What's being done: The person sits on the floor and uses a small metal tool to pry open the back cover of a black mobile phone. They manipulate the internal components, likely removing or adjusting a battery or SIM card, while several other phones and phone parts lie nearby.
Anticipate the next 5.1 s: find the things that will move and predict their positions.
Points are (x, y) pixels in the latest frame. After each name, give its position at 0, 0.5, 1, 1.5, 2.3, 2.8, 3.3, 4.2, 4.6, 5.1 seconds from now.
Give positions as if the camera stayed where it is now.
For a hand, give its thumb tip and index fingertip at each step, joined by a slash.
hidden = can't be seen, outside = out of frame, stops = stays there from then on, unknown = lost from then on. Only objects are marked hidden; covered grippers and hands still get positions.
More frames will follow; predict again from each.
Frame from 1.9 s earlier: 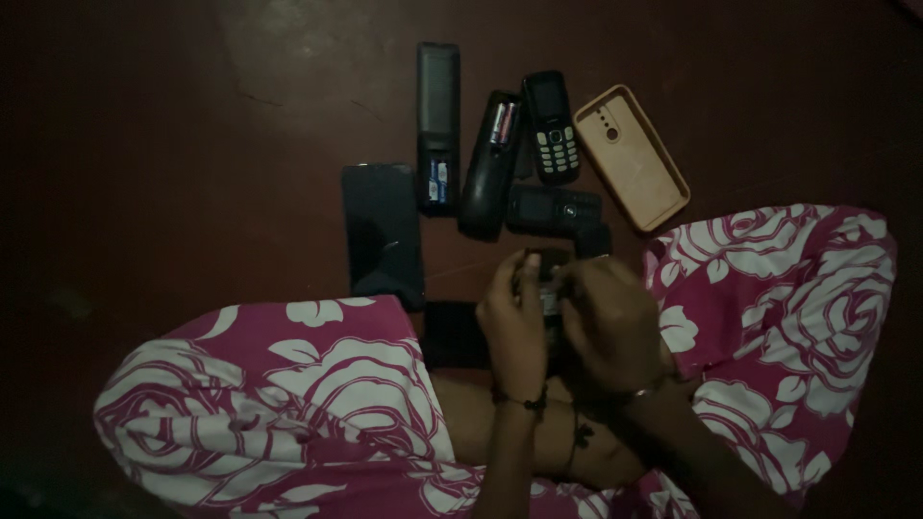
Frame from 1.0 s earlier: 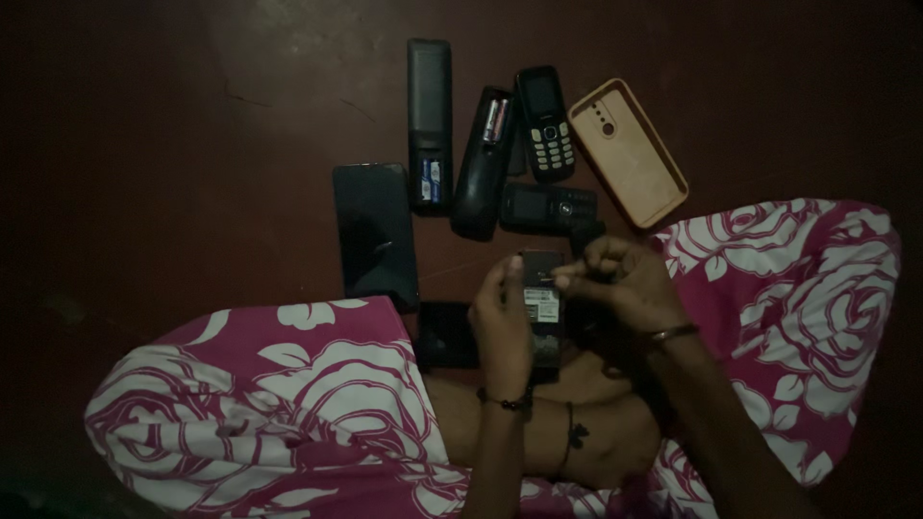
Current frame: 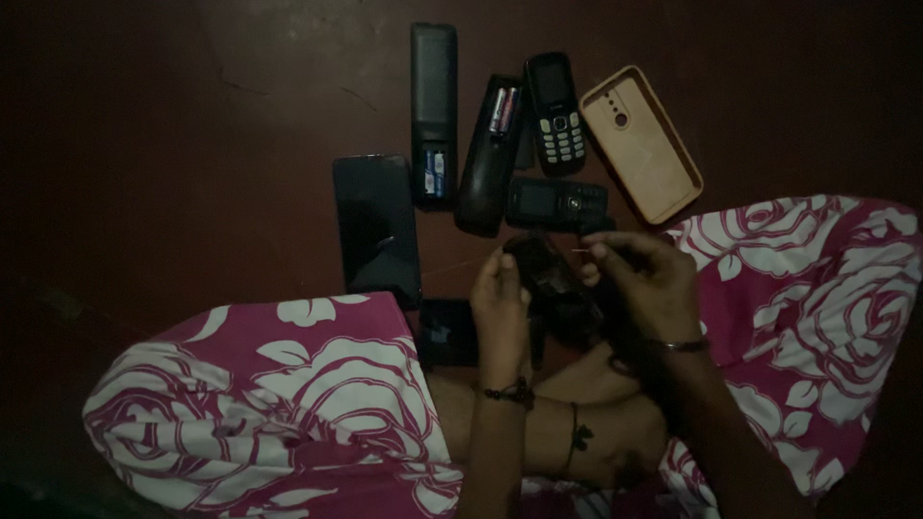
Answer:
black mobile phone with open back: (555, 288) (561, 279) (559, 272) (587, 265) (553, 279) (630, 249) (579, 289) (560, 279) stops
small metal pin tool: (581, 251) hidden hidden hidden hidden hidden hidden (586, 233) (560, 243) (566, 243)
left hand: (510, 252)/(524, 242) (511, 247)/(525, 224) (431, 257)/(426, 235) (434, 259)/(440, 239) (428, 262)/(437, 242) (480, 243)/(496, 230) (572, 272)/(555, 234) (546, 260)/(524, 226) stops
right hand: (595, 253)/(590, 242) (562, 251)/(552, 239) (607, 223)/(598, 219) (595, 211)/(588, 211) (595, 198)/(583, 199) (615, 190)/(585, 208) (566, 281)/(557, 297) (606, 241)/(622, 223) (587, 252)/(594, 234) (584, 250)/(593, 231)

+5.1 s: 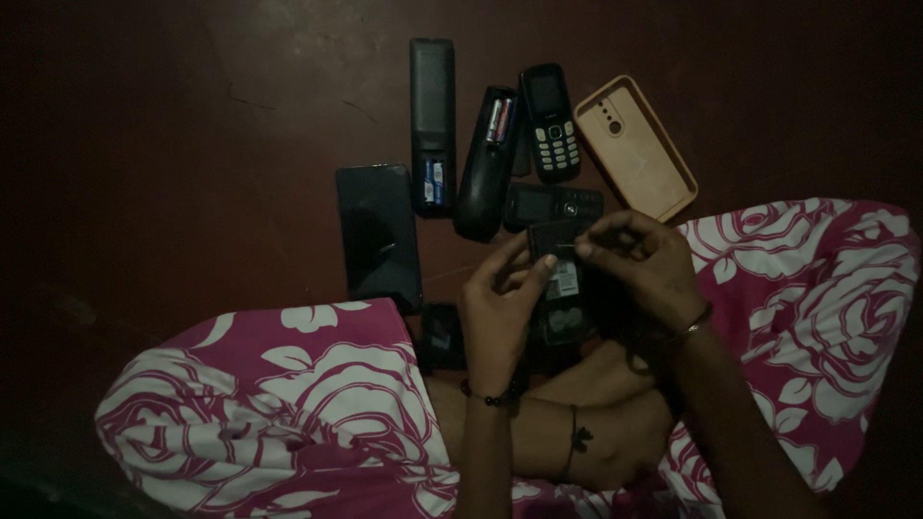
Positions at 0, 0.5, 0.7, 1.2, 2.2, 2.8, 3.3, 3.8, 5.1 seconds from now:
black mobile phone with open back: (560, 283) (556, 281) (556, 283) (555, 280) (437, 263) (452, 259) (464, 257) (496, 257) (507, 259)
small SIM card: (498, 240) (498, 240) (498, 240) (498, 240) (498, 240) (497, 242) (531, 235) (515, 278) hidden
left hand: (552, 260)/(532, 227) (548, 259)/(533, 228) (547, 261)/(533, 232) (539, 257)/(529, 230) (411, 266)/(392, 266) (417, 262)/(411, 254) (434, 260)/(417, 252) (466, 250)/(456, 237) (479, 247)/(476, 239)
right hand: (585, 252)/(594, 233) (584, 249)/(581, 235) (591, 242)/(566, 228) (582, 252)/(570, 238) (550, 252)/(542, 241) (503, 250)/(508, 229) (535, 241)/(535, 235) (523, 281)/(520, 263) (527, 264)/(540, 245)

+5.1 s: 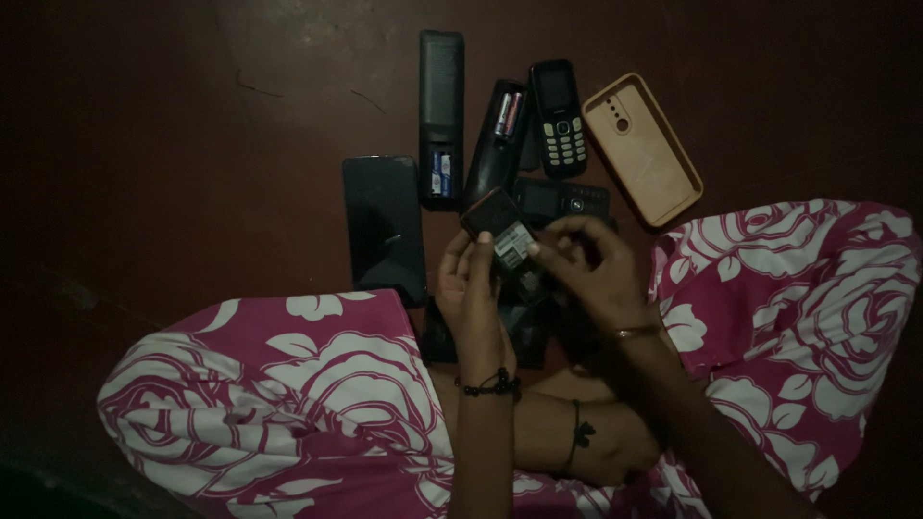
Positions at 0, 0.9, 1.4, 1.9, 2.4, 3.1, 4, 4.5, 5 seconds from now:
black mobile phone with open back: (513, 248) (523, 249) (529, 249) (526, 243) (530, 243) (537, 243) (534, 232) (560, 217) (570, 219)
left hand: (486, 235)/(482, 228) (498, 241)/(485, 227) (508, 242)/(490, 227) (499, 237)/(491, 228) (505, 238)/(492, 229) (513, 231)/(499, 221) (505, 231)/(498, 202) (490, 223)/(519, 204) (529, 221)/(558, 216)
right hand: (533, 254)/(546, 235) (520, 268)/(519, 252) (528, 260)/(527, 265) (553, 227)/(539, 251) (532, 256)/(526, 251) (537, 258)/(529, 249) (562, 241)/(538, 208) (594, 215)/(565, 220) (612, 207)/(570, 216)

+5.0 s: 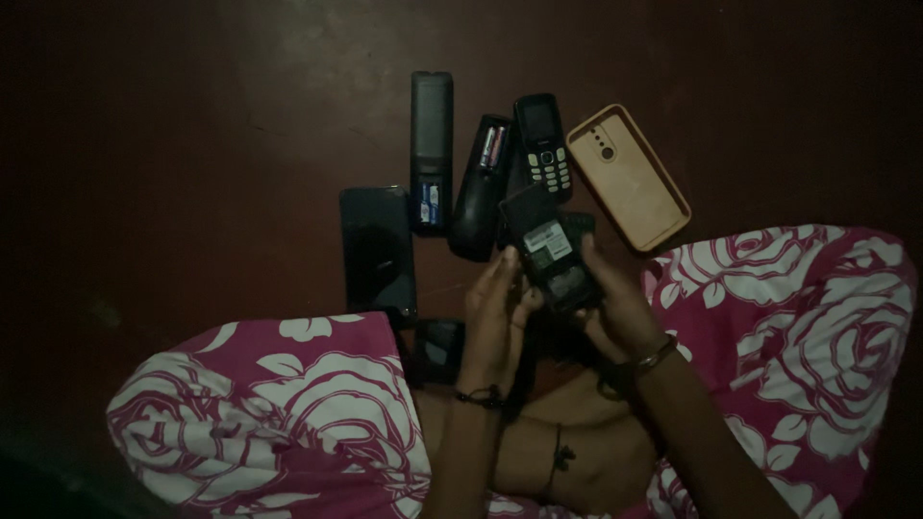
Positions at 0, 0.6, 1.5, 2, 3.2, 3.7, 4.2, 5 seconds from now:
black mobile phone with open back: (549, 249) (537, 257) stops
right hand: (590, 239)/(552, 246) (590, 254)/(557, 256) (534, 296)/(537, 263) (587, 260)/(590, 241) (553, 284)/(548, 265) (552, 284)/(542, 265) (553, 286)/(545, 267) (554, 292)/(536, 272)

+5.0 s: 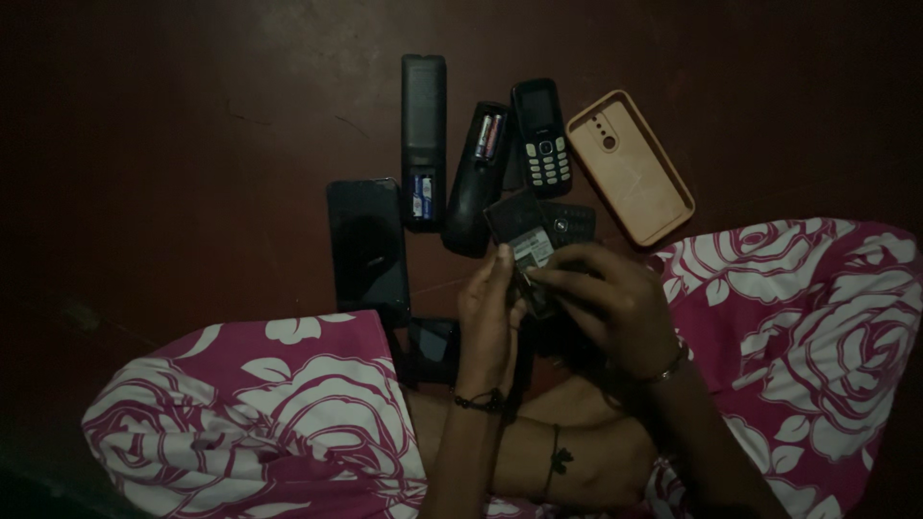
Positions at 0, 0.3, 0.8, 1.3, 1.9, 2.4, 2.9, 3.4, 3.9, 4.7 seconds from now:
black mobile phone with open back: (532, 254) (536, 255) (543, 258) (544, 257) (539, 254) (539, 255) (539, 255) (541, 254) (543, 254) (553, 256)
left hand: (502, 249)/(536, 245) (507, 249)/(541, 255) (515, 251)/(546, 272) (512, 253)/(546, 259) (509, 251)/(544, 259) (509, 250)/(545, 253) (511, 247)/(544, 252) (511, 249)/(548, 258) (514, 249)/(552, 260) (526, 251)/(553, 259)
right hand: (553, 287)/(535, 267) (548, 287)/(540, 265) (554, 280)/(546, 265) (552, 283)/(566, 237) (543, 282)/(555, 231) (548, 281)/(555, 226) (535, 283)/(554, 229) (538, 279)/(558, 230) (560, 270)/(560, 246) (557, 277)/(574, 240)

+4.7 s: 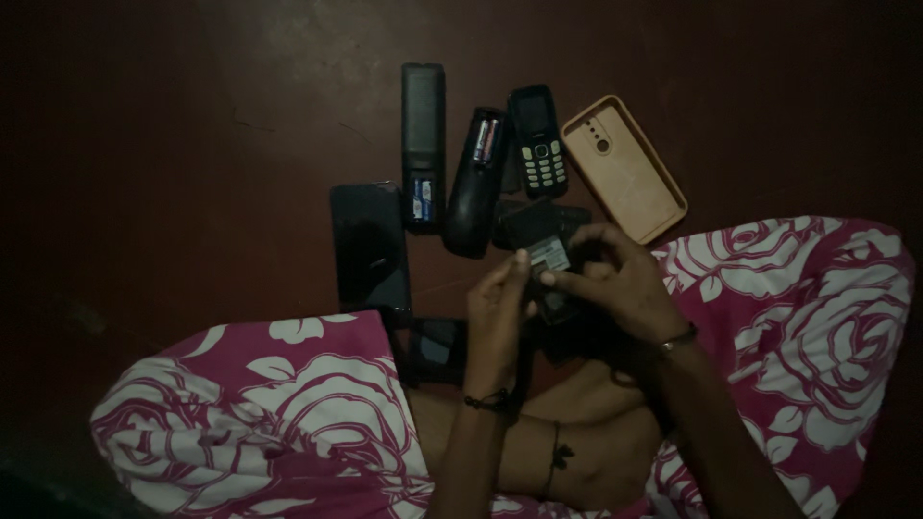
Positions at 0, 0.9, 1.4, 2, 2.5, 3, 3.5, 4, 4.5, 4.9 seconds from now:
black mobile phone with open back: (548, 261) (549, 264) (549, 265) (547, 264) (546, 264) (540, 263) (548, 270) (553, 276) stops
right hand: (553, 282)/(569, 246) (552, 274)/(552, 237) (551, 278)/(543, 239) (556, 262)/(543, 239) (549, 271)/(544, 239) (550, 278)/(549, 258) (567, 287)/(545, 267) (560, 286)/(554, 263) (562, 275)/(559, 262) (578, 271)/(568, 259)

